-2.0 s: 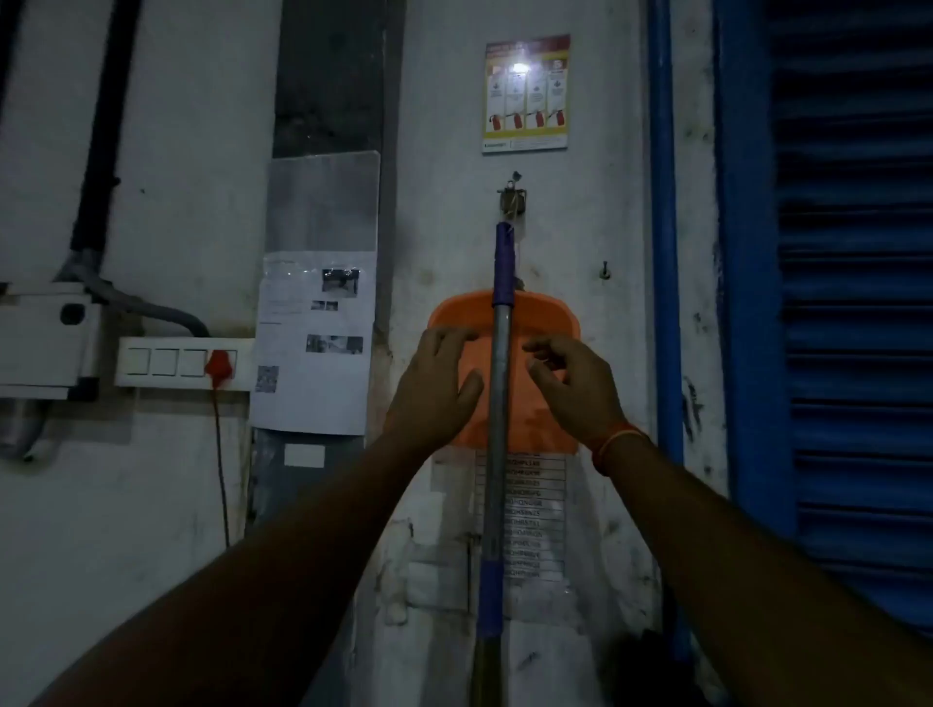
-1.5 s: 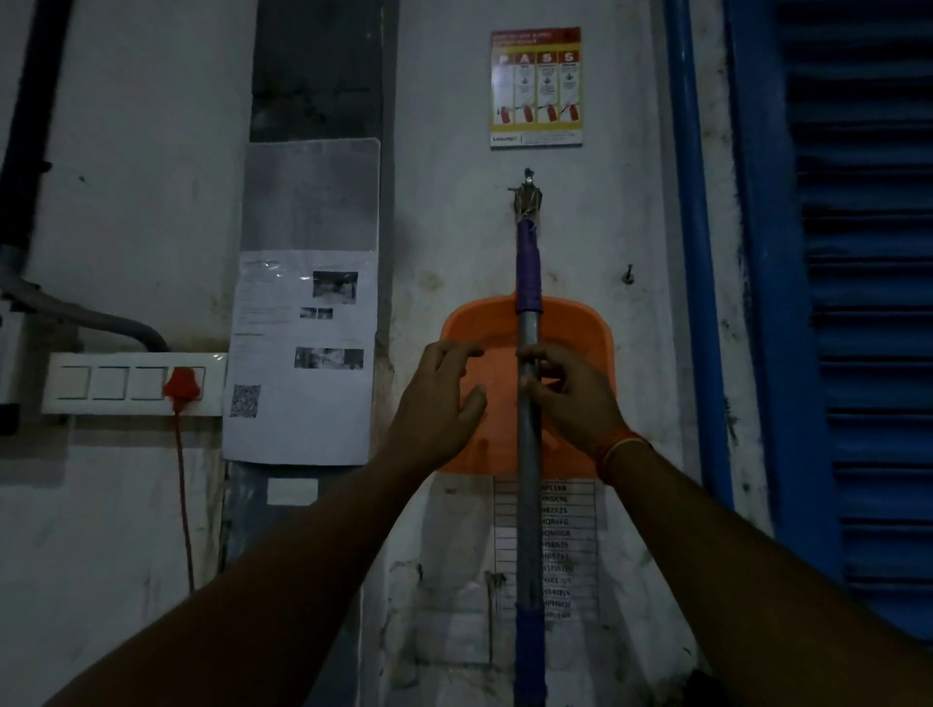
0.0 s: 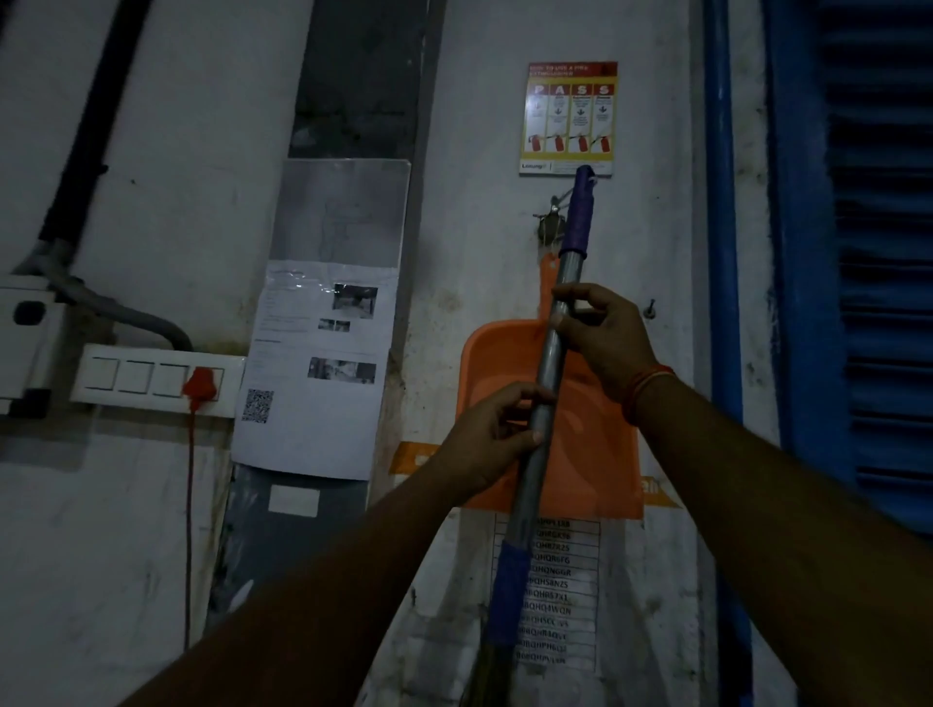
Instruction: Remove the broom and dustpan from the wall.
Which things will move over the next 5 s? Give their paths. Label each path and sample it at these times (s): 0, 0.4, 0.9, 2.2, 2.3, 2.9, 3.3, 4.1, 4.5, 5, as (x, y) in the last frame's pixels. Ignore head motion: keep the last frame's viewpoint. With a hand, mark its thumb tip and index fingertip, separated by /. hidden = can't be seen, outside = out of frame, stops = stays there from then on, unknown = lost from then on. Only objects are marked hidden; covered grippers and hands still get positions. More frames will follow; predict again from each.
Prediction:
grass broom with purple and silver handle: (509, 593) (515, 562) (537, 545) (765, 492) (813, 516) (849, 615) (869, 635) outside outside (862, 596)
left hand: (539, 432)/(552, 395) (536, 402)/(545, 363) (548, 378)/(554, 341) (727, 623)/(706, 537) (765, 652)/(779, 591) (787, 696)/(832, 665) (734, 573)/(789, 550) (807, 459)/(818, 393) outside (644, 364)/(667, 349)
right hand: (555, 320)/(554, 294) (576, 310)/(575, 285) (560, 468)/(553, 453) (817, 432)/(829, 419) (874, 451)/(888, 442) outside outside outside outside (834, 473)/(808, 445)

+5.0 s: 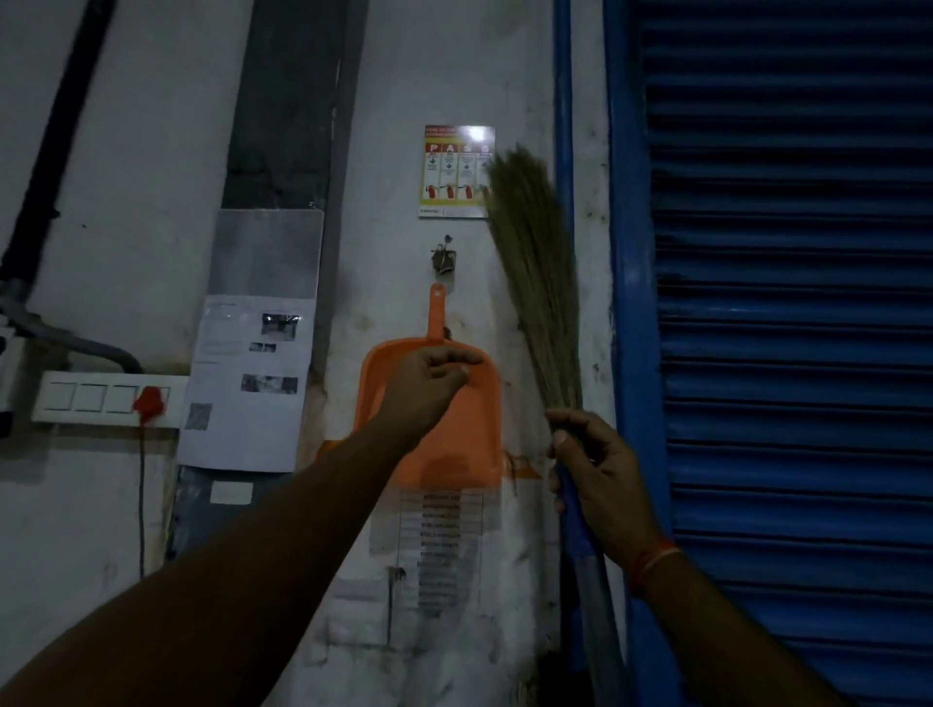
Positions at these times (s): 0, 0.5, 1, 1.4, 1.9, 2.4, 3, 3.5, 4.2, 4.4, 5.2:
grass broom with purple and silver handle: (574, 510) (516, 422) (528, 385) (531, 393) (527, 388) (529, 396) (524, 418) (533, 406) (513, 426) (504, 431) (580, 475)
orange plastic dustpan: (430, 408) (430, 408) (430, 411) (433, 414) (438, 395) (444, 364) (439, 369) (450, 337) (423, 337) (417, 340) (453, 388)
left hand: (462, 371)/(478, 360) (447, 339)/(460, 326) (450, 294)/(445, 270) (444, 311)/(447, 297) (439, 299)/(447, 281) (435, 266)/(445, 246) (435, 268)/(442, 247) (443, 242)/(449, 222) (345, 274)/(338, 252) (318, 303)/(307, 274) (353, 384)/(321, 363)
right hand: (561, 435)/(547, 419) (506, 366)/(496, 351) (515, 336)/(503, 319) (520, 345)/(508, 329) (517, 340)/(505, 324) (519, 342)/(508, 328) (519, 362)/(508, 346) (523, 347)/(512, 334) (501, 368)/(499, 351) (488, 369)/(488, 353) (540, 412)/(538, 391)

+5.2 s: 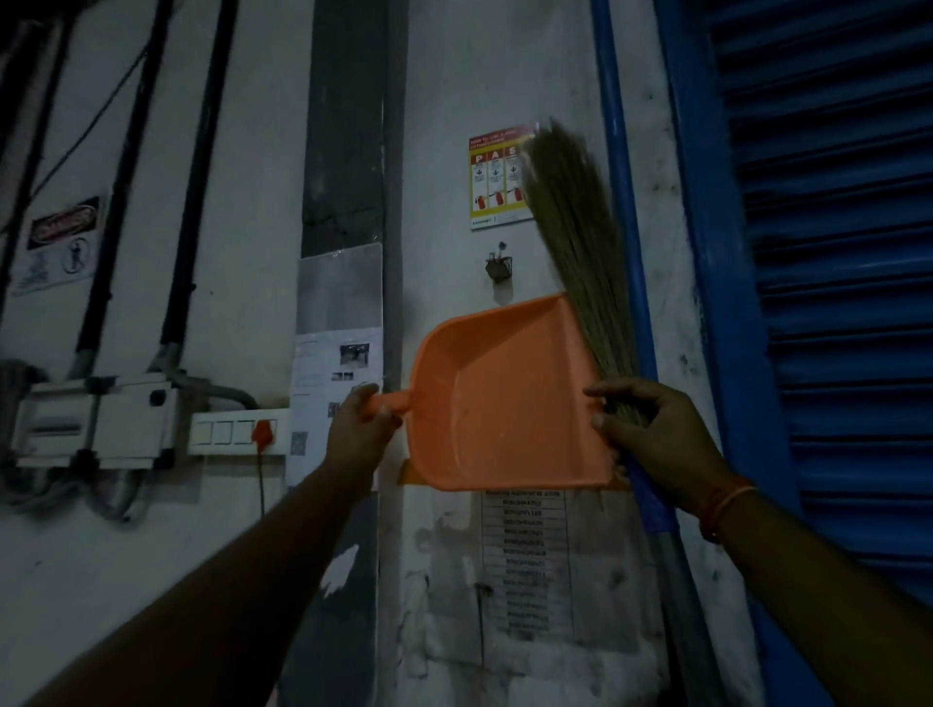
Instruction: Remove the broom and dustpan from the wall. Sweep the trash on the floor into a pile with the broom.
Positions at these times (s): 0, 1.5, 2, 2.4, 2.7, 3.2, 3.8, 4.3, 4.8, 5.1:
grass broom with purple and silver handle: (649, 488) (655, 498) (602, 509) (502, 561) (389, 631) outside hidden hidden hidden hidden
orange plastic dustpan: (507, 399) (498, 438) (418, 440) (287, 440) (71, 503) outside hidden hidden hidden hidden
left hand: (406, 405)/(380, 387) (355, 476)/(379, 468) (258, 516)/(291, 498) (177, 592)/(212, 551) outside/(31, 657) outside unknown
right hand: (595, 419)/(589, 395) (589, 438)/(578, 416) (537, 448)/(529, 425) (444, 485)/(440, 461) (338, 536)/(333, 508) outside outside unknown

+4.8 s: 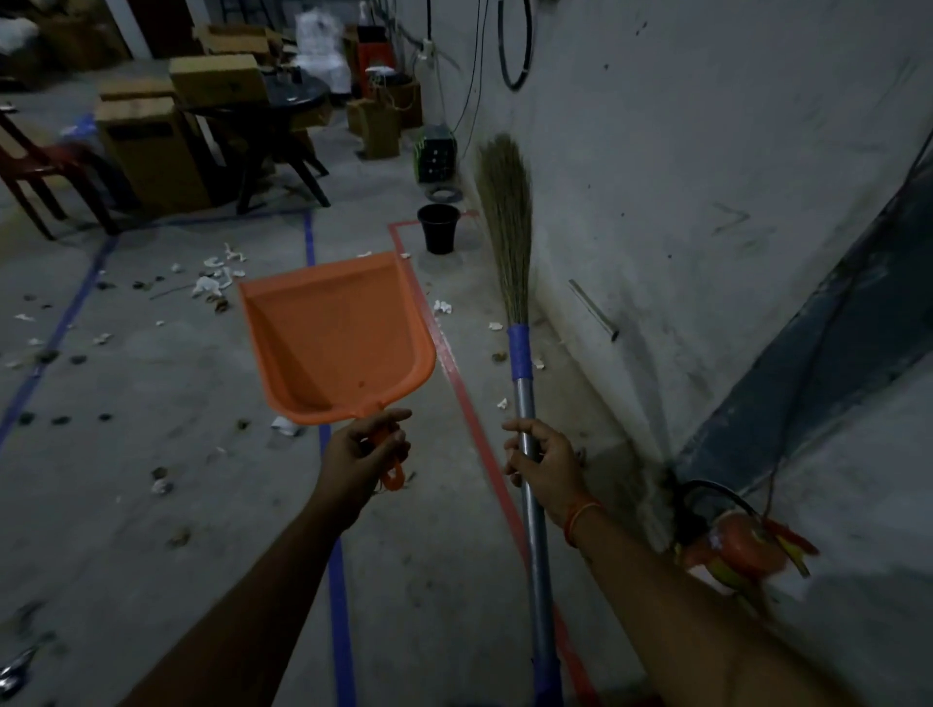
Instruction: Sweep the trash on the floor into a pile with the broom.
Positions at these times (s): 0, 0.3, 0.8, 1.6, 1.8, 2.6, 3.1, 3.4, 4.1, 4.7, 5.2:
grass broom with purple and silver handle: (520, 353) (529, 351) (545, 349) (580, 419) (586, 426) (628, 424) (619, 428) (617, 423) (607, 436) (598, 456) (557, 469)
orange plastic dustpan: (337, 340) (333, 362) (338, 397) (393, 422) (404, 422) (433, 408) (422, 409) (441, 408) (461, 409) (462, 416) (457, 425)
crumpled purple and silver wrapper: (578, 453) (578, 453) (578, 453) (578, 453) (578, 453) (578, 453) (578, 453) (578, 453) (578, 453) (562, 443) (548, 435)
left hand: (400, 436)/(405, 415) (391, 455)/(398, 433) (390, 484)/(398, 462) (437, 508)/(443, 485) (450, 509)/(456, 484) (476, 489)/(481, 469) (457, 488)/(463, 470) (466, 489)/(471, 472) (462, 478)/(474, 458) (463, 487)/(474, 468) (458, 500)/(470, 479)
right hand: (514, 455)/(508, 433) (524, 453)/(513, 431) (541, 427)/(541, 403) (589, 491)/(581, 475) (599, 510)/(591, 496) (640, 530)/(632, 507) (633, 512)/(624, 496) (628, 503)/(619, 488) (624, 514)/(614, 499) (614, 538)/(605, 521) (599, 548)/(587, 532)

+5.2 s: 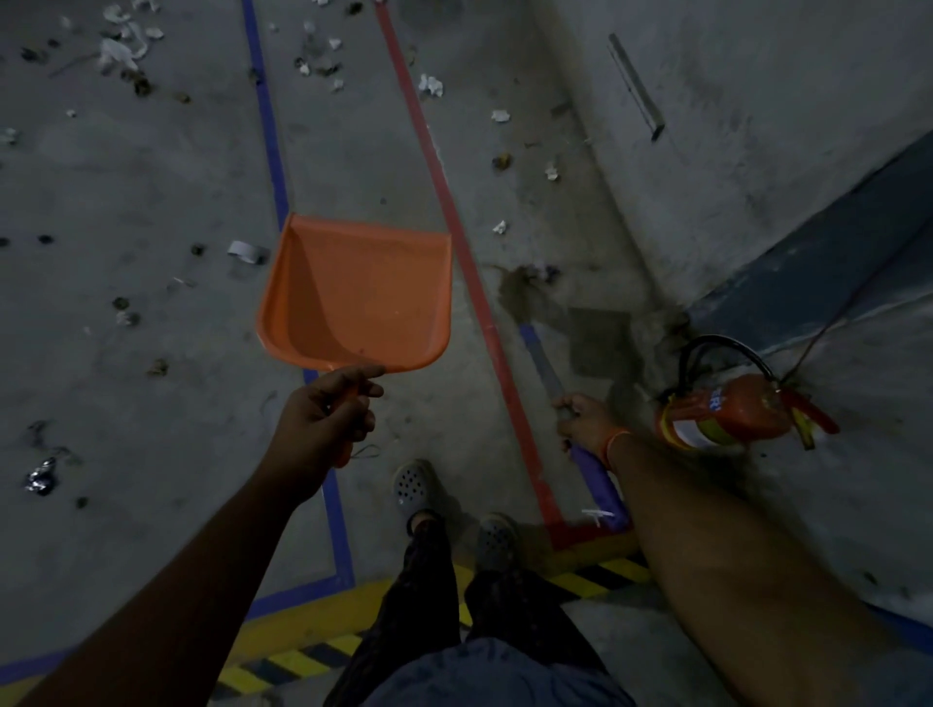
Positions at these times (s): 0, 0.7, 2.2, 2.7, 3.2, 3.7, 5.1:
grass broom with purple and silver handle: (529, 337) (511, 328) (498, 133) (603, 106) (466, 140) (474, 113) (493, 35)
orange plastic dustpan: (360, 296) (313, 289) (370, 42) (402, 34) (358, 50) (317, 57) outside
crumpled purple and silver wrapper: (545, 273) (265, 338) stops
left hand: (361, 402)/(379, 374) (323, 392)/(341, 363) (394, 135)/(401, 110) (421, 115)/(427, 94) (385, 126)/(391, 106) (354, 132)/(359, 109) (312, 19)/(316, 1)
right hand: (567, 432)/(555, 413) (551, 433)/(535, 412) (578, 233)/(560, 219) (621, 173)/(617, 167) (519, 210)/(505, 201) (546, 199)/(529, 185) (520, 104)/(515, 97)

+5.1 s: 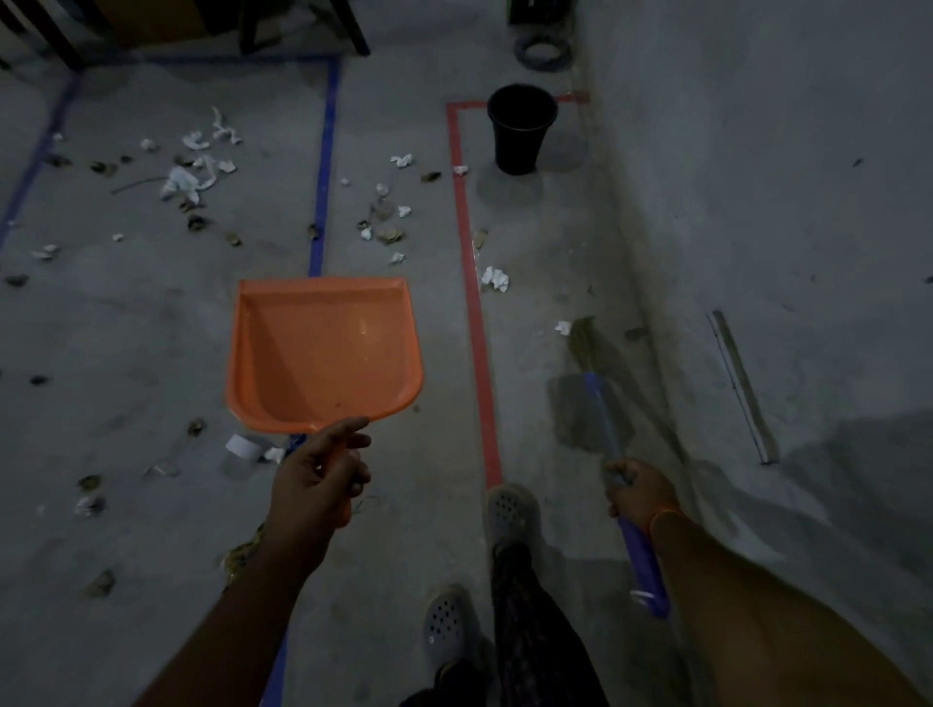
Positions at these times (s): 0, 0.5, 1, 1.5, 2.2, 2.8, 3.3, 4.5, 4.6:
grass broom with purple and silver handle: (592, 383) (450, 291) (515, 233) (346, 239) (390, 170) (373, 112) (440, 110) (357, 187) (325, 202)
orange plastic dustpan: (325, 353) (321, 257) (314, 192) (239, 148) (205, 95) (213, 45) (228, 46) (96, 127) (79, 139)
clump of tan and white scraps: (383, 224) (383, 224) (383, 224) (383, 224) (334, 76) (282, 19) stops
left hand: (352, 453)/(364, 424) (358, 343)/(362, 314) (348, 272)/(354, 246) (280, 224)/(284, 197) (255, 160)/(254, 139) (265, 107)/(262, 87) (277, 95)/(275, 93) (167, 191)/(161, 165) (153, 203)/(147, 176)
right hand: (616, 495)/(610, 475) (542, 386)/(523, 369) (552, 308)/(545, 297) (449, 289)/(430, 283) (450, 222)/(438, 215) (449, 172)/(431, 159) (470, 166)/(464, 159) (421, 237)/(411, 234) (396, 247)/(384, 244)

